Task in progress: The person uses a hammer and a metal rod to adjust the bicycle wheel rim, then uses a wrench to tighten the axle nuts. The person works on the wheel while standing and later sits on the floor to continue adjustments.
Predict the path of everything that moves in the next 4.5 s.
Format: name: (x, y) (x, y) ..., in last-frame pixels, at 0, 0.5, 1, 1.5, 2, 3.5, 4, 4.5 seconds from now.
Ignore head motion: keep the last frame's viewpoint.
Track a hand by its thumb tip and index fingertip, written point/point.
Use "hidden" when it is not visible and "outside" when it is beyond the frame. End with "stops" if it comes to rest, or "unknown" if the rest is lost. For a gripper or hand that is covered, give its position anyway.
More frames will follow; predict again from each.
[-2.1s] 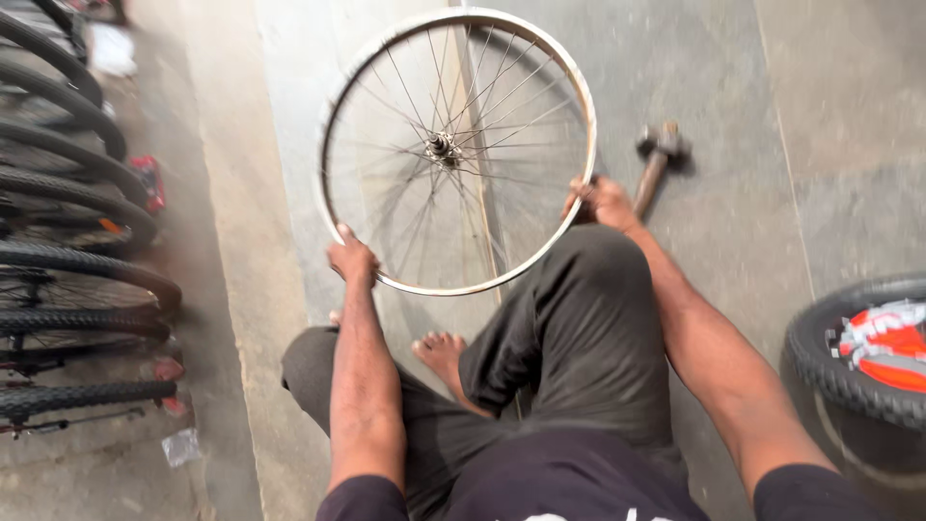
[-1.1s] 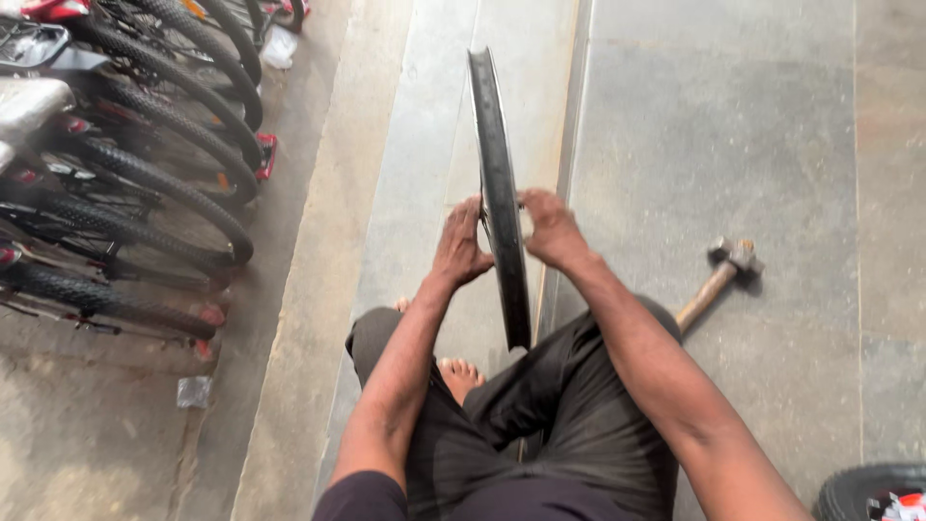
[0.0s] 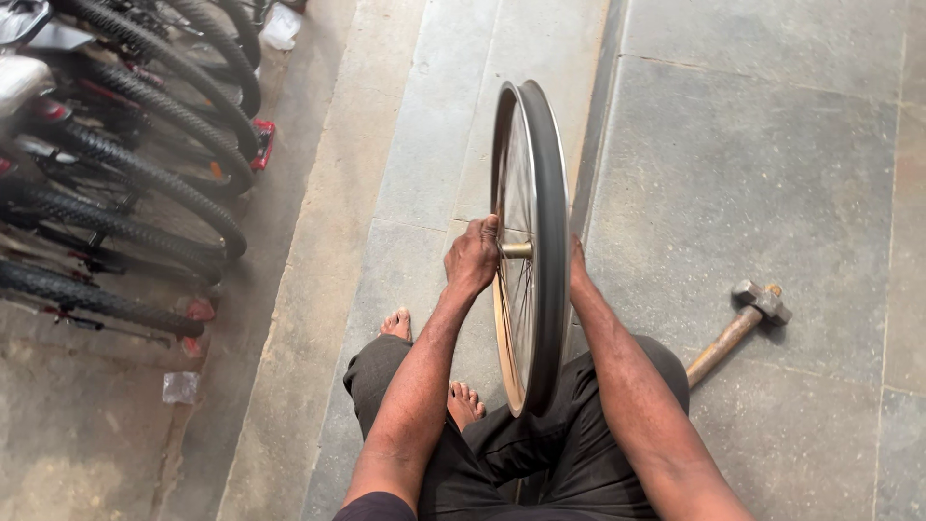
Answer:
right hand: (535, 226)/(535, 239) (530, 210)/(535, 225) (544, 201)/(539, 229) (548, 219)/(544, 217) (553, 227)/(546, 241) (543, 213)/(547, 223) (564, 208)/(551, 234) (563, 210)/(552, 238)

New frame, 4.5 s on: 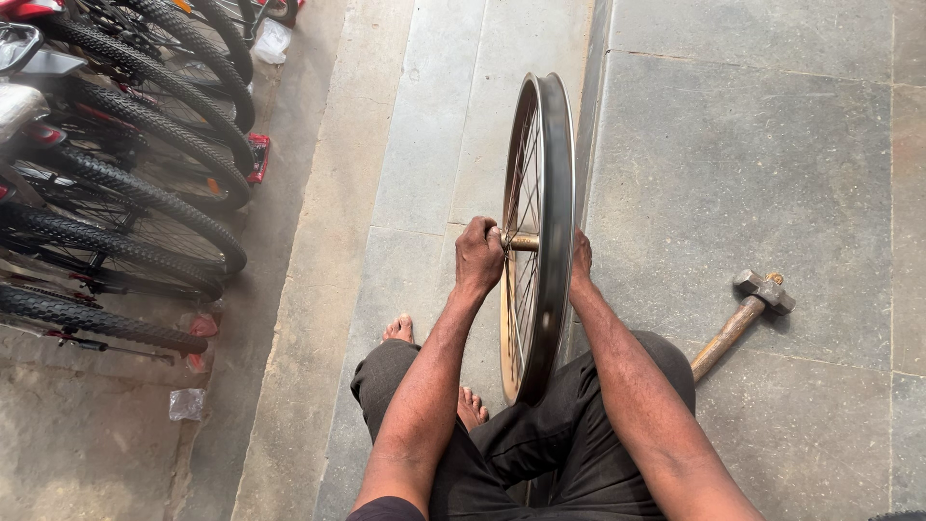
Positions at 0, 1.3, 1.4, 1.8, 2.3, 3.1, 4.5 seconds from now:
spoked metal bicycle wheel without tire: (537, 240) (538, 240) (539, 246) (536, 243) (528, 238) (528, 234) (593, 158)
left hand: (494, 224)/(496, 224) (519, 222)/(508, 226) (518, 221)/(508, 222) (517, 233)/(498, 205) (528, 243)/(510, 209) (514, 223)/(504, 219) (474, 192)/(472, 200)
right hand: (558, 208)/(549, 236) (546, 211)/(553, 229) (551, 212)/(551, 230) (547, 215)/(549, 222) (541, 204)/(546, 206) (533, 264)/(555, 225) (704, 344)/(751, 336)

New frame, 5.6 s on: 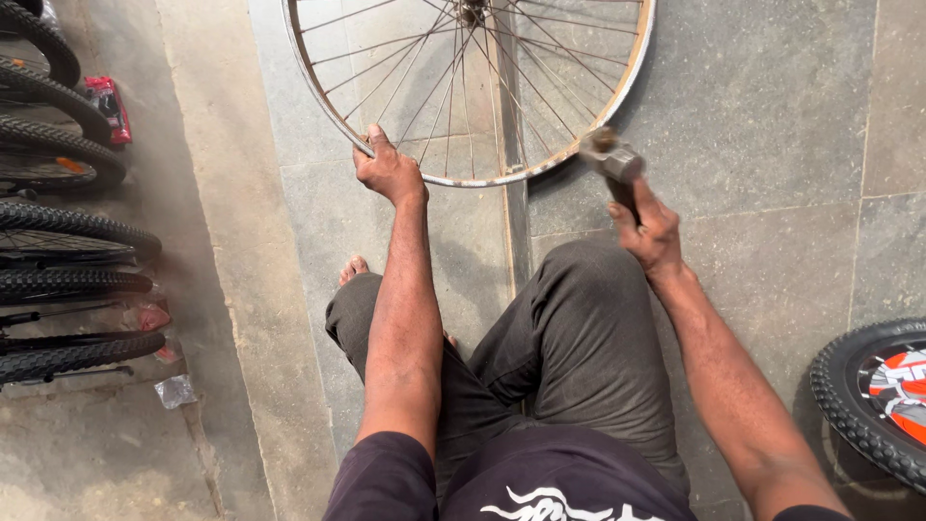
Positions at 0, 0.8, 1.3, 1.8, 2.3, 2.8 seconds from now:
spoked metal bicycle wheel without tire: (469, 14) (466, 16) (467, 14) (464, 9) (468, 17) (505, 62)
hammer with wooden handle: (619, 177) (652, 147) (635, 150) (617, 162) (691, 163) (691, 163)
left hand: (368, 121)/(379, 135) (362, 117)/(373, 133) (365, 119)/(372, 133) (361, 116)/(370, 127) (365, 131)/(374, 143) (417, 184)/(427, 190)
right hand: (612, 202)/(631, 161) (640, 172)/(659, 144) (618, 183)/(631, 154) (611, 188)/(625, 157) (609, 138)/(605, 142) (593, 97)/(607, 48)

